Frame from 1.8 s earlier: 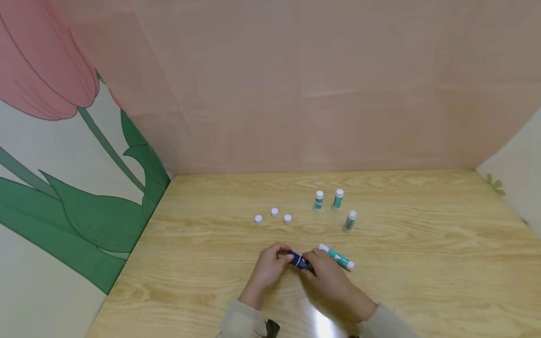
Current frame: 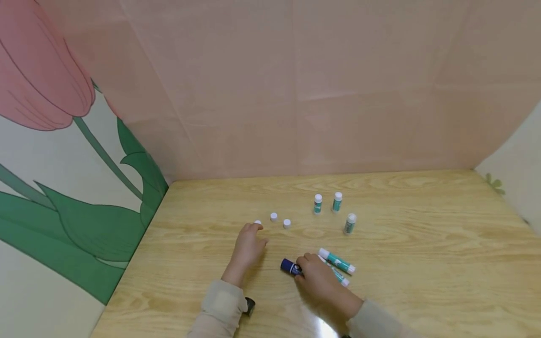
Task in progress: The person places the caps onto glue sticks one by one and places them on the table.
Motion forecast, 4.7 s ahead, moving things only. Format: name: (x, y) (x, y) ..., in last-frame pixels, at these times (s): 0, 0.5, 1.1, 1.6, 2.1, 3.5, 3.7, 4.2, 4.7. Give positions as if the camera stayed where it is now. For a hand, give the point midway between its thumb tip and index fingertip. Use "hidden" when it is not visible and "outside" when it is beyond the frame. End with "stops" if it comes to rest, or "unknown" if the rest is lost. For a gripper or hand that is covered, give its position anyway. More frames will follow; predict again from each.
small white cap: (258, 223) (258, 223) hidden hidden hidden hidden hidden (266, 232) (268, 241)
right hand: (310, 273) (309, 268) (319, 253) (338, 244) (358, 237) (364, 226) (363, 224) (363, 226) (361, 232)

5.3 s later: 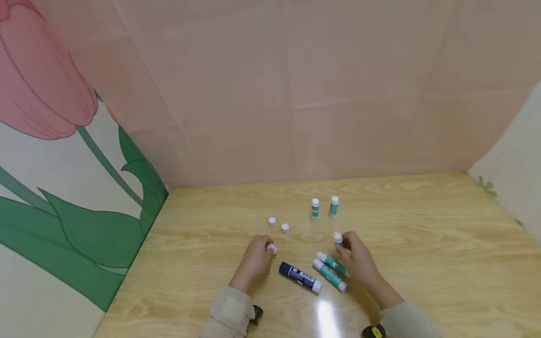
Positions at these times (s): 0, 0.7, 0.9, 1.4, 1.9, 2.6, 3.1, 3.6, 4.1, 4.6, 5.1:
small white cap: (271, 249) (287, 248) (292, 249) (296, 251) (298, 252) (299, 253) (301, 255) (302, 255) (303, 256) (305, 260) (305, 263)
green and white glue stick: (340, 242) (326, 253) (323, 257) (321, 260) (321, 260) (319, 262) (318, 263) (319, 264) (318, 266) stops
left hand: (287, 246) (301, 245) (305, 245) (308, 248) (310, 248) (310, 251) (312, 252) (315, 253) (315, 254) (318, 256) (318, 260)
right hand: (352, 243) (337, 254) (334, 257) (331, 261) (331, 261) (329, 263) (329, 263) (329, 265) (329, 266) stops

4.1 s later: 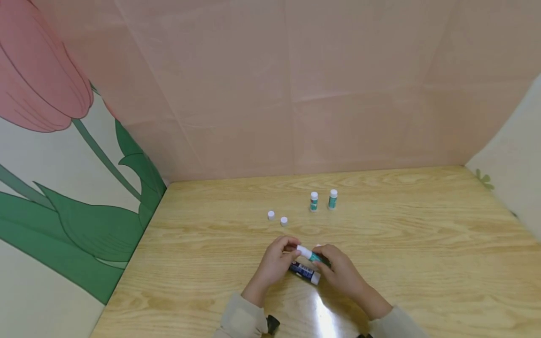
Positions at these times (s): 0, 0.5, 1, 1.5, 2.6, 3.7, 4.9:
small white cap: (302, 250) (304, 253) (304, 256) (304, 257) (317, 246) (329, 240) (329, 236)
green and white glue stick: (317, 259) (317, 261) (317, 263) (316, 264) (330, 251) (342, 244) (340, 240)
left hand: (314, 248) (317, 250) (317, 253) (317, 255) (314, 252) (305, 247) (296, 241)
right hand: (327, 258) (327, 260) (326, 262) (326, 263) (337, 249) (350, 243) (349, 240)

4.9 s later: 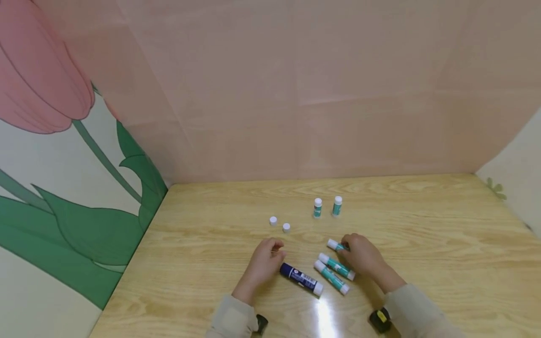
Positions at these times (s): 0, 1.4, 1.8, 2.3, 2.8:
left hand: (298, 249) (294, 236) (295, 234) (296, 230) (297, 230)
right hand: (354, 249) (355, 229) (356, 227) (357, 220) (356, 215)

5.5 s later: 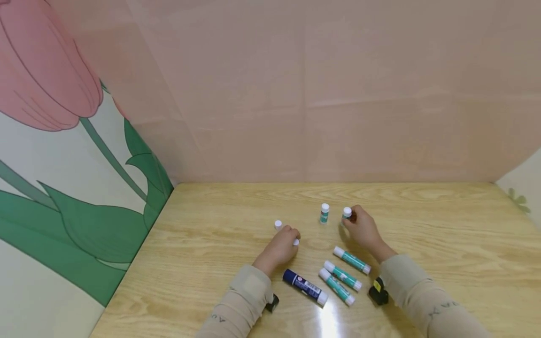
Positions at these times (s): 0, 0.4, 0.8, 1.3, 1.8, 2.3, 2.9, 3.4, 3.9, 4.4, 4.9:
small white cap: (296, 242) (295, 245) (295, 245) (297, 241) (300, 241) (301, 239) (303, 238) (304, 238) (305, 239) stops
green and white glue stick: (347, 217) (349, 219) (345, 222) (340, 226) (339, 231) (336, 234) (333, 238) (330, 241) (329, 243) stops
right hand: (359, 216) (363, 220) (357, 222) (350, 226) (349, 230) (347, 233) (343, 238) (341, 241) (339, 244) stops

